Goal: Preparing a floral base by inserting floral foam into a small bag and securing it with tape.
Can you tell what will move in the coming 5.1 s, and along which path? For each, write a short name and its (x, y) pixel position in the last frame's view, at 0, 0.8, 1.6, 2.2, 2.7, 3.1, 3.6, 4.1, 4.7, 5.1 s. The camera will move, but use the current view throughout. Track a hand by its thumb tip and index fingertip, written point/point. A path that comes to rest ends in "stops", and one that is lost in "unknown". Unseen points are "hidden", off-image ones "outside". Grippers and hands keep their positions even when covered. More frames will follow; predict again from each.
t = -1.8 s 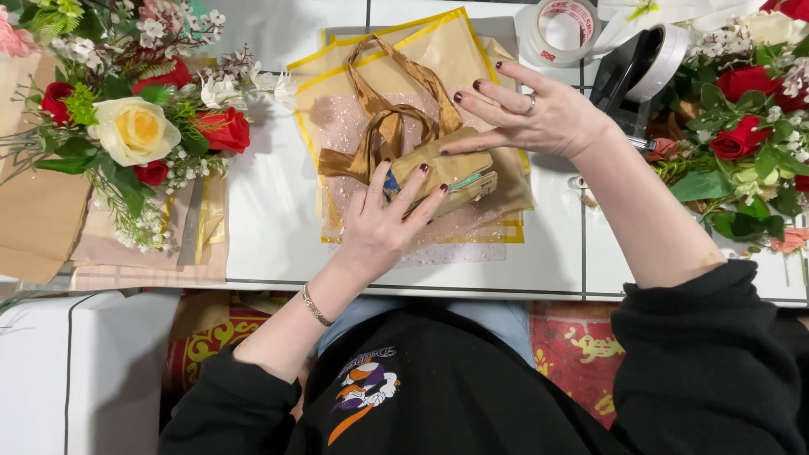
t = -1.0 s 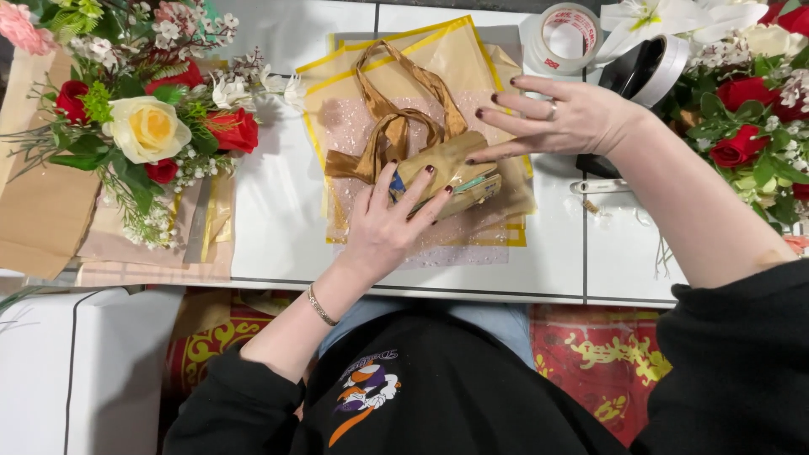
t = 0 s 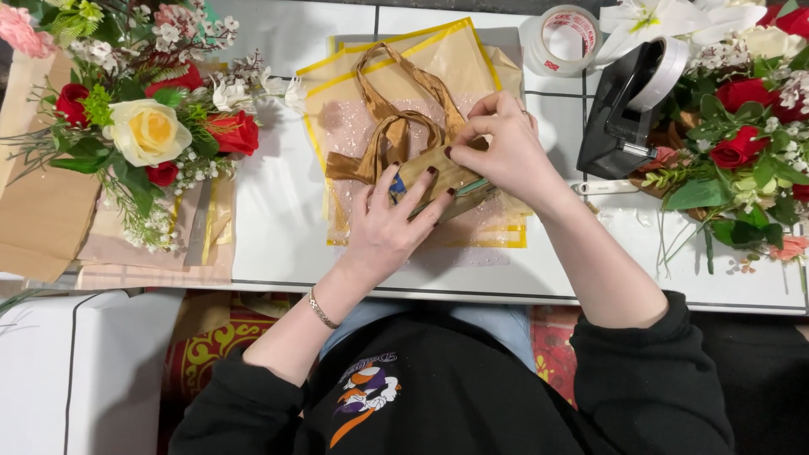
left hand: (437, 217)/(450, 193) (436, 214)/(450, 190) (433, 210)/(451, 184) (436, 213)/(454, 188) (428, 205)/(461, 194) (432, 210)/(453, 198) (427, 202)/(453, 196) (424, 204)/(452, 195) (433, 211)/(458, 197) (433, 212)/(456, 198)
right hand: (452, 156)/(457, 152) (436, 134)/(433, 127) (466, 212)/(469, 223) (464, 212)/(465, 219) (460, 210)/(466, 219) (542, 197)/(547, 194) (673, 141)/(662, 144) (665, 146)/(665, 161) (599, 196)/(599, 206) (592, 201)/(592, 209)

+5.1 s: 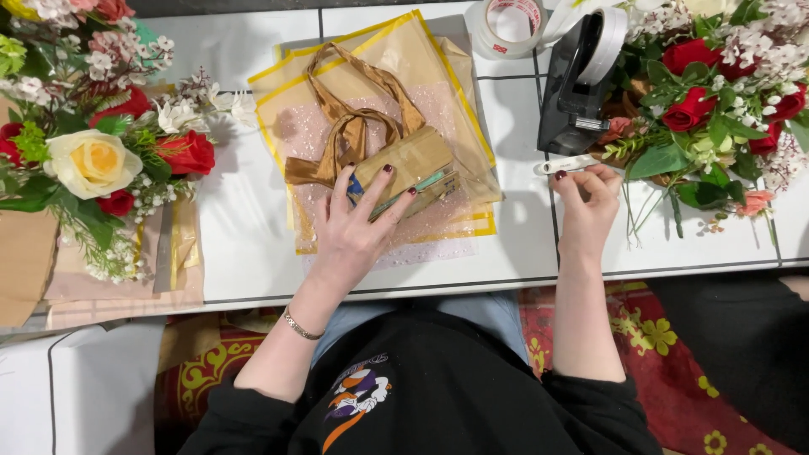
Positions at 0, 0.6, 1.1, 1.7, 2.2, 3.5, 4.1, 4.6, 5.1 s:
left hand: (395, 212)/(415, 195) (395, 211)/(403, 182) (397, 215)/(369, 180) (400, 215)/(371, 180) (400, 214)/(385, 176) (408, 227)/(385, 181) (404, 215)/(385, 181) (403, 217)/(385, 184) (403, 210)/(385, 183)
right hand: (555, 181)/(557, 189) (453, 188)/(450, 186) (395, 197)/(392, 199) (407, 210)/(404, 212) (408, 210)/(405, 213) (411, 216)/(429, 220) (443, 204)/(441, 197) (543, 132)/(552, 121) (613, 103)/(630, 133)

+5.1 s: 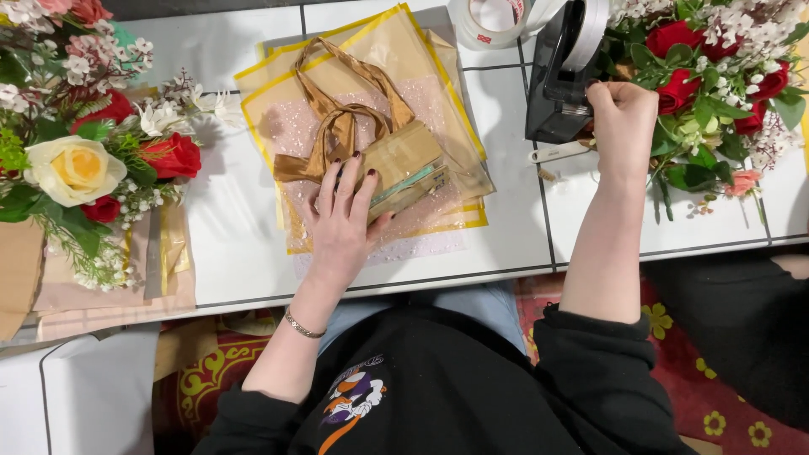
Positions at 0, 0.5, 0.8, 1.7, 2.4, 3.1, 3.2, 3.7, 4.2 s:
left hand: (391, 202)/(372, 176) (389, 202)/(371, 176) (388, 203)/(370, 177) (392, 209)/(372, 177) (392, 208)/(379, 179) (387, 196)/(406, 183) (390, 198)/(415, 183) (392, 205)/(428, 183) (392, 205)/(428, 183)
right hand: (598, 87)/(614, 117) (585, 97)/(598, 121) (598, 99)/(596, 119) (565, 150)/(561, 160) (487, 164)/(485, 169) (431, 173)/(434, 174) (431, 174)/(434, 174) (423, 170)/(432, 167) (421, 161)/(433, 159)

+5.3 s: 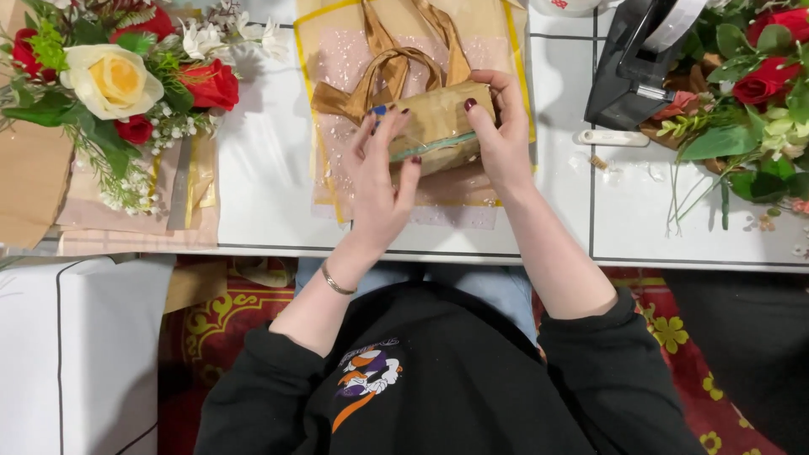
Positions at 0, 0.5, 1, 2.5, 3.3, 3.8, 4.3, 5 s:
cardboard-wrapped green floral foam block: (439, 129) (432, 136) (432, 135) (433, 137) (438, 135) (434, 134) (428, 130) (382, 94)
left hand: (411, 155)/(400, 115) (409, 117)/(420, 81) (415, 126)/(423, 95) (455, 103)/(426, 106) (454, 105)/(426, 103) (450, 104)/(425, 100) (437, 177)/(368, 85) (411, 152)/(297, 66)
right hand: (472, 106)/(474, 80) (464, 111)/(467, 83) (467, 110)/(468, 83) (459, 96)/(468, 85) (441, 171)/(475, 75) (443, 166)/(478, 72) (443, 169)/(467, 81) (441, 155)/(465, 76)

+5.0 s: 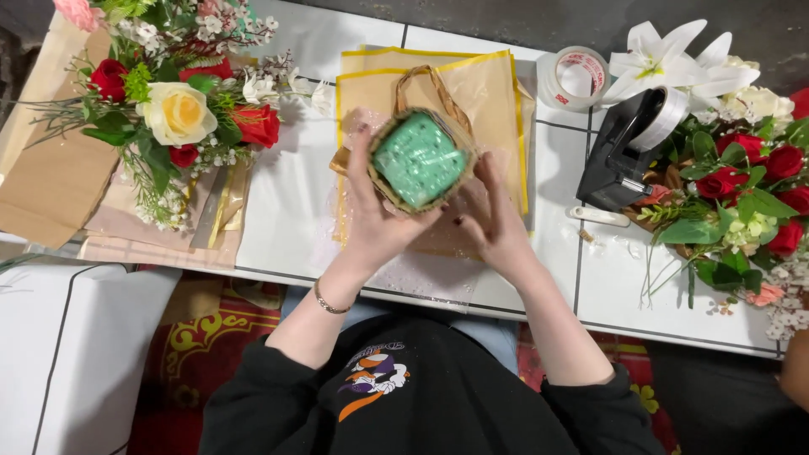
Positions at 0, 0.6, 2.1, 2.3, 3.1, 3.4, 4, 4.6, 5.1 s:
cardboard-wrapped green floral foam block: (420, 161) (452, 194) (449, 190) (447, 190) (493, 175) (483, 184) (484, 190) (464, 205) (478, 163)
left hand: (434, 210)/(356, 131) (468, 247)/(419, 166) (446, 242)/(423, 145) (444, 241)/(424, 152) (455, 269)/(459, 184) (479, 268)/(454, 192) (448, 233)/(452, 213) (463, 256)/(441, 158) (479, 220)/(455, 120)
right hand: (458, 214)/(487, 153) (442, 242)/(496, 158) (442, 232)/(472, 189) (422, 235)/(444, 198) (460, 244)/(508, 226) (448, 253)/(479, 233) (479, 234)/(515, 210) (490, 216)/(537, 165) (477, 197)/(487, 167)

